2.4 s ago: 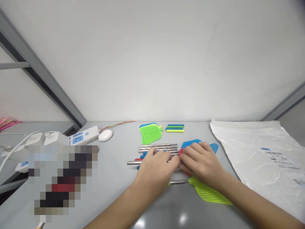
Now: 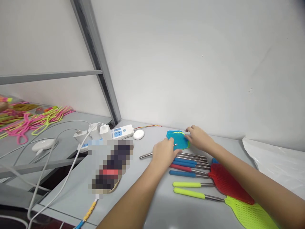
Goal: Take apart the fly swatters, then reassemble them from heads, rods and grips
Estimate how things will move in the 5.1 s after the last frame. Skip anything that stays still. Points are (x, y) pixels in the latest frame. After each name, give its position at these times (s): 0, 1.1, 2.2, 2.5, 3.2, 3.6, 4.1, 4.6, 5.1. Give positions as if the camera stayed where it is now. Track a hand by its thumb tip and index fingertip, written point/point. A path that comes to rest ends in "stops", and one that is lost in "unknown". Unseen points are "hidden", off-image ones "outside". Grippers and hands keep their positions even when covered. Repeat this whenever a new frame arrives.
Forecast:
steel telescopic rod: (159, 151) (163, 146) hidden (270, 149) (272, 147) (263, 146) (218, 147) (215, 149) (220, 151)
left hand: (181, 150)/(173, 146) (179, 145)/(166, 141) (235, 194)/(237, 188) (213, 162)/(198, 137) (192, 150)/(190, 153) (188, 145)/(186, 148) (185, 147)/(184, 148) (186, 148)/(183, 151) (180, 141)/(179, 138)
right hand: (186, 135)/(186, 132) (188, 139)/(188, 140) (194, 169)/(187, 155) (218, 153)/(209, 152) (233, 145)/(227, 147) (228, 148)/(226, 154) (212, 151)/(207, 151) (208, 153)/(203, 154) (207, 155)/(203, 155)

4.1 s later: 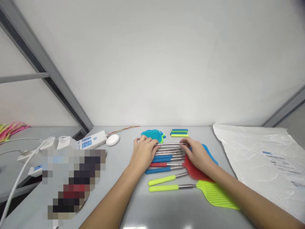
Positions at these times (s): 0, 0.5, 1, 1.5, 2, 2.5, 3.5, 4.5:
red fly swatter head: (197, 170) (197, 170) (197, 170) (197, 170) (197, 170) (197, 170) (217, 153) (213, 145)
red handle grip: (157, 165) (157, 165) (157, 165) (157, 165) (157, 165) (160, 162) (165, 156) (164, 157)
steel telescopic rod: (173, 165) (173, 165) (173, 165) (173, 165) (173, 165) (176, 163) (178, 155) (177, 156)
left hand: (159, 145)/(159, 147) (160, 146)/(159, 150) (154, 140)/(154, 138) (155, 145)/(159, 137) (159, 140)/(161, 134) (174, 167)/(172, 165) (177, 158)/(167, 161) (174, 158)/(166, 163)
right hand: (183, 144)/(180, 145) (181, 146)/(177, 149) (180, 148)/(177, 149) (181, 149)/(177, 148) (185, 145)/(181, 144) (183, 168)/(184, 163) (183, 157)/(180, 161) (182, 156)/(181, 159)

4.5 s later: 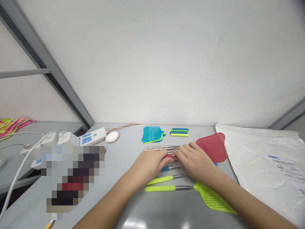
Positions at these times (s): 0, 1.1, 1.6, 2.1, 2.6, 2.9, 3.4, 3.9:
red fly swatter head: (213, 148) (226, 156) (218, 150) (278, 196) (286, 183) (285, 159) (237, 159) (233, 160)
red handle grip: (162, 156) (165, 154) (163, 159) (181, 188) (194, 201) (144, 155) (155, 144) (188, 135)
steel telescopic rod: (175, 156) (177, 153) (174, 157) (193, 182) (206, 195) (216, 152) (180, 171) (177, 184)
left hand: (172, 158)/(164, 162) (175, 156)/(163, 158) (171, 158)/(165, 168) (196, 192)/(182, 192) (211, 196)/(196, 218) (157, 154)/(150, 168) (159, 146)/(161, 147) (186, 129)/(184, 129)
right hand: (180, 157)/(179, 160) (183, 154)/(184, 160) (181, 157)/(180, 163) (211, 191)/(206, 197) (216, 194)/(216, 203) (218, 157)/(223, 161) (190, 170)/(190, 174) (191, 180)/(189, 176)

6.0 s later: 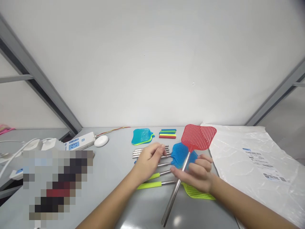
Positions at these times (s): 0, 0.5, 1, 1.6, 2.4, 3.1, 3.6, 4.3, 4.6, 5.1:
red fly swatter head: (198, 137) (200, 125) (194, 127) (181, 124) (158, 143) (160, 146) (148, 143) (137, 134) (140, 133) (142, 134)
steel telescopic rod: (177, 186) (177, 163) (180, 162) (185, 170) (191, 179) (190, 164) (178, 157) (190, 154) (177, 167) (175, 170)
left hand: (165, 147)/(167, 158) (180, 167)/(179, 177) (183, 167)/(181, 177) (187, 172)/(191, 189) (156, 140)/(154, 147) (158, 143)/(159, 142) (141, 131)/(143, 142) (130, 129)/(131, 130) (133, 129)/(134, 128) (134, 131)/(134, 128)
right hand: (179, 168)/(172, 171) (185, 153)/(177, 148) (188, 139)/(183, 146) (180, 154)/(174, 157) (175, 158)/(179, 172) (178, 158)/(183, 167) (164, 151)/(170, 156) (174, 150)/(179, 154) (161, 168)/(165, 169) (160, 174)/(160, 171)

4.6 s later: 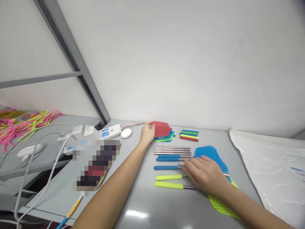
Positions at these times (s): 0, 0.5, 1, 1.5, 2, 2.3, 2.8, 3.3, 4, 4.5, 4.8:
steel telescopic rod: (204, 170) (201, 174) (201, 176) (202, 176) (204, 175) (201, 156) (218, 158) (194, 145) (176, 143) (177, 145) (174, 144)
left hand: (155, 125)/(155, 124) (156, 127)/(156, 124) (167, 133)/(160, 127) (169, 138)/(166, 130) (173, 133)/(173, 132) (192, 145)/(197, 149) (221, 177)/(215, 166) (188, 148)/(181, 153) (173, 142)/(172, 144) (177, 145)/(174, 147) (186, 157)/(183, 147)
right hand: (186, 168)/(189, 170) (184, 174)/(183, 171) (184, 175)/(185, 173) (183, 175)/(185, 174) (188, 173)/(186, 170) (205, 161)/(200, 151) (236, 140)/(232, 137) (212, 138)/(212, 143) (192, 154)/(188, 148) (191, 156)/(188, 155) (193, 160)/(193, 157)

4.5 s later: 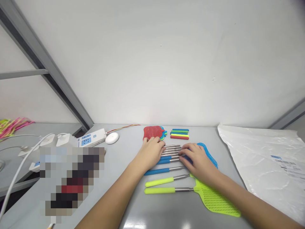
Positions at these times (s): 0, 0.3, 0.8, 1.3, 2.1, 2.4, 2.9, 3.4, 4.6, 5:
blue fly swatter with blue grip: (179, 156) (179, 156) (180, 157) (183, 154) (188, 149) (191, 154) (190, 159) (218, 200) (212, 179) (219, 187)
left hand: (167, 147)/(165, 149) (177, 159)/(174, 148) (177, 155)/(178, 148) (182, 156)/(176, 149) (174, 150)/(166, 149) (181, 156)/(174, 156) (180, 152)/(180, 150) (194, 223)/(180, 214) (180, 186)/(169, 184) (178, 179)/(168, 179)
right hand: (182, 157)/(179, 156) (184, 160)/(184, 157) (183, 158)/(185, 158) (187, 154)/(186, 154) (191, 149)/(191, 150) (189, 155)/(187, 155) (187, 154)/(188, 161) (208, 196)/(207, 204) (197, 185)/(207, 187) (200, 189)/(214, 196)

